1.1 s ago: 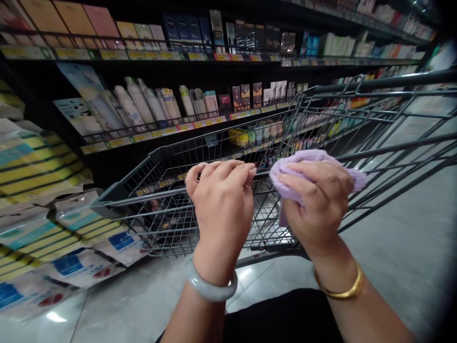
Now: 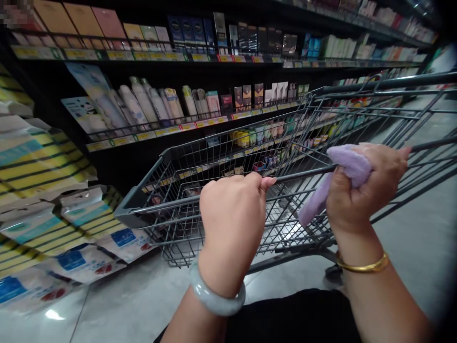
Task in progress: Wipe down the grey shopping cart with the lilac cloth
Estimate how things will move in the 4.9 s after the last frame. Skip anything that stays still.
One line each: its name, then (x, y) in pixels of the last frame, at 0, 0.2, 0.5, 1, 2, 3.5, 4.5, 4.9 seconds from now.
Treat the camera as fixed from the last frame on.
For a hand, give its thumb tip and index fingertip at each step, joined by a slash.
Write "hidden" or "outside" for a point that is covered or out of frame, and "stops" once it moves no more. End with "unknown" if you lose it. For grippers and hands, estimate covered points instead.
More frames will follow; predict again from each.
grey shopping cart: (268, 186) (280, 180) (285, 171) (296, 170) (322, 166) (338, 181) (291, 193) (299, 191)
lilac cloth: (343, 171) (330, 177) (339, 174) (351, 173) (373, 172) (304, 202) (281, 219) (293, 216)
left hand: (269, 179)/(257, 198) (286, 179)/(271, 199) (302, 181)/(286, 188) (287, 182)/(281, 195) (288, 193)/(288, 192) (297, 181)/(274, 198) (259, 165)/(258, 191) (254, 165)/(254, 191)
right hand: (333, 170)/(348, 152) (316, 177)/(326, 161) (328, 174)/(343, 154) (337, 178)/(353, 157) (360, 176)/(381, 157) (298, 210)/(303, 201) (266, 228)/(263, 226) (286, 209)/(290, 204)

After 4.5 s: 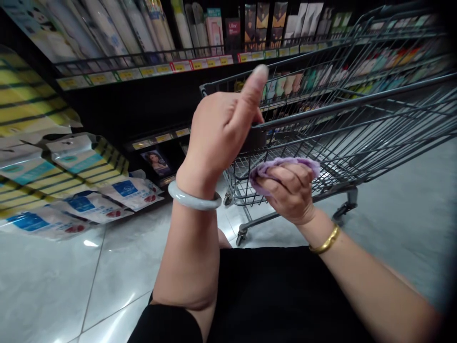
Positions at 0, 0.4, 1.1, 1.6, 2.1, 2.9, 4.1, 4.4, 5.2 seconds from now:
grey shopping cart: (307, 124) (319, 122) (346, 99) (375, 99) (376, 102) outside outside outside outside
lilac cloth: (282, 171) (297, 166) (333, 157) (374, 165) outside outside outside (412, 132) (370, 165)
left hand: (269, 66)/(260, 130) (261, 66)/(255, 131) (302, 96)/(289, 137) (353, 95)/(323, 145) (448, 100)/(373, 143) (393, 120)/(357, 137) (361, 95)/(355, 109) (374, 86)/(358, 113) (384, 120)/(368, 115)
right hand: (263, 181)/(260, 177) (291, 160)/(297, 152) (327, 156)/(329, 136) (343, 167)/(364, 163) (413, 189)/(414, 170) (447, 136)/outside (372, 158)/(355, 155) (325, 152)/(313, 148) (337, 189)/(321, 182)

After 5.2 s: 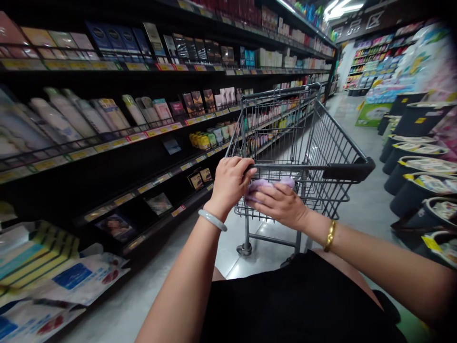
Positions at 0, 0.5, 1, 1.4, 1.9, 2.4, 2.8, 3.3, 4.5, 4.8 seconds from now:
grey shopping cart: (284, 157) (287, 156) (288, 154) (288, 154) (302, 150) (294, 152) (294, 151) (291, 154) (323, 155) (336, 150)
lilac cloth: (270, 188) (288, 190) (307, 193) (310, 191) (329, 185) (321, 208) (324, 204) (334, 199) (370, 177) (402, 186)
left hand: (256, 169)/(254, 165) (274, 179)/(270, 161) (268, 195)/(273, 188) (270, 201)/(275, 192) (314, 178)/(316, 156) (323, 178)/(307, 167) (318, 179)/(301, 170) (315, 178)/(298, 173) (328, 161)/(312, 178) (341, 154)/(328, 167)
right hand: (261, 207)/(251, 206) (277, 210)/(268, 209) (297, 206)/(288, 204) (299, 205)/(291, 202) (310, 203)/(303, 199) (321, 218)/(308, 218) (327, 219)/(315, 216) (332, 207)/(327, 205) (357, 180)/(363, 171) (377, 186)/(403, 171)

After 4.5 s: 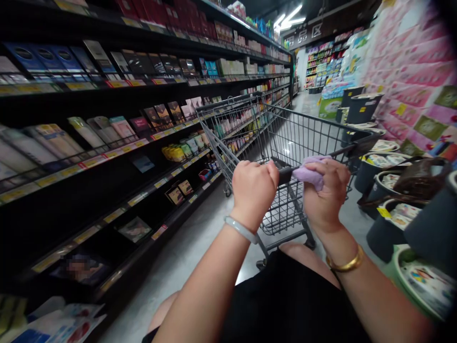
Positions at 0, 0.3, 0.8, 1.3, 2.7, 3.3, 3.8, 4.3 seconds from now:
grey shopping cart: (271, 157) (277, 153) (276, 152) (271, 165) (177, 199) (154, 207) (137, 213) (136, 209)
lilac cloth: (311, 172) (328, 178) (316, 173) (379, 166) (267, 168) (252, 191) (213, 176) (206, 184)
left hand: (274, 163)/(268, 180) (280, 156)/(278, 168) (288, 153)/(275, 165) (337, 151)/(315, 165) (245, 174)/(241, 180) (225, 184)/(230, 173) (195, 186)/(199, 183) (187, 186)/(185, 182)
right hand: (303, 176)/(304, 168) (313, 181)/(326, 165) (313, 182)/(309, 172) (376, 178)/(368, 164) (267, 182)/(259, 172) (252, 200)/(244, 201) (214, 185)/(207, 174) (208, 199)/(201, 189)

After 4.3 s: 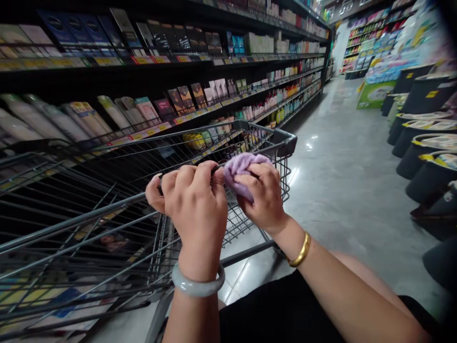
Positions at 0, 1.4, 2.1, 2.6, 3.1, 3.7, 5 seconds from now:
grey shopping cart: (161, 195) (187, 182) (209, 185) (212, 188) (208, 186) (204, 189) (191, 198)
lilac cloth: (243, 171) (259, 167) (275, 181) (283, 188) (279, 185) (254, 191) (215, 211)
left hand: (222, 171)/(217, 167) (244, 166)/(238, 155) (250, 168)/(240, 155) (250, 169)/(238, 152) (249, 170)/(240, 152) (249, 172)/(244, 154) (191, 174)/(191, 168)
right hand: (242, 190)/(238, 178) (258, 180)/(258, 168) unknown

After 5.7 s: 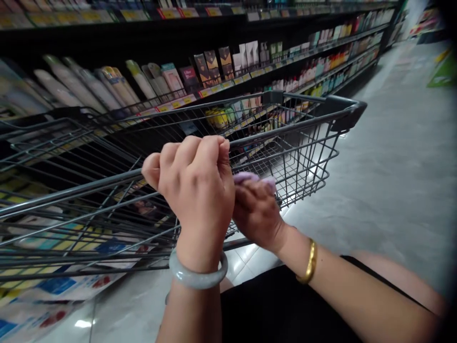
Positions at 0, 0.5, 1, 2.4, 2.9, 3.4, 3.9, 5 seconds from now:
grey shopping cart: (186, 176) (177, 183) (196, 178) (187, 185) (179, 186) (157, 200) (166, 193) (130, 205)
lilac cloth: (251, 181) (258, 179) (256, 197) (219, 186) (175, 197) (161, 181) (183, 215) (121, 220)
left hand: (226, 144)/(228, 152) (224, 144)/(231, 154) (224, 143)/(231, 153) (165, 148)/(173, 171) (114, 157)/(136, 168) (102, 169)/(124, 196) (109, 166)/(130, 191) (33, 178)/(69, 203)
right hand: (228, 204)/(221, 202) (231, 204)/(224, 206) (226, 223)/(223, 227) (189, 214)/(180, 217) (157, 236)/(139, 240) (160, 211)/(137, 217) (166, 248)/(158, 249) (89, 253)/(75, 256)

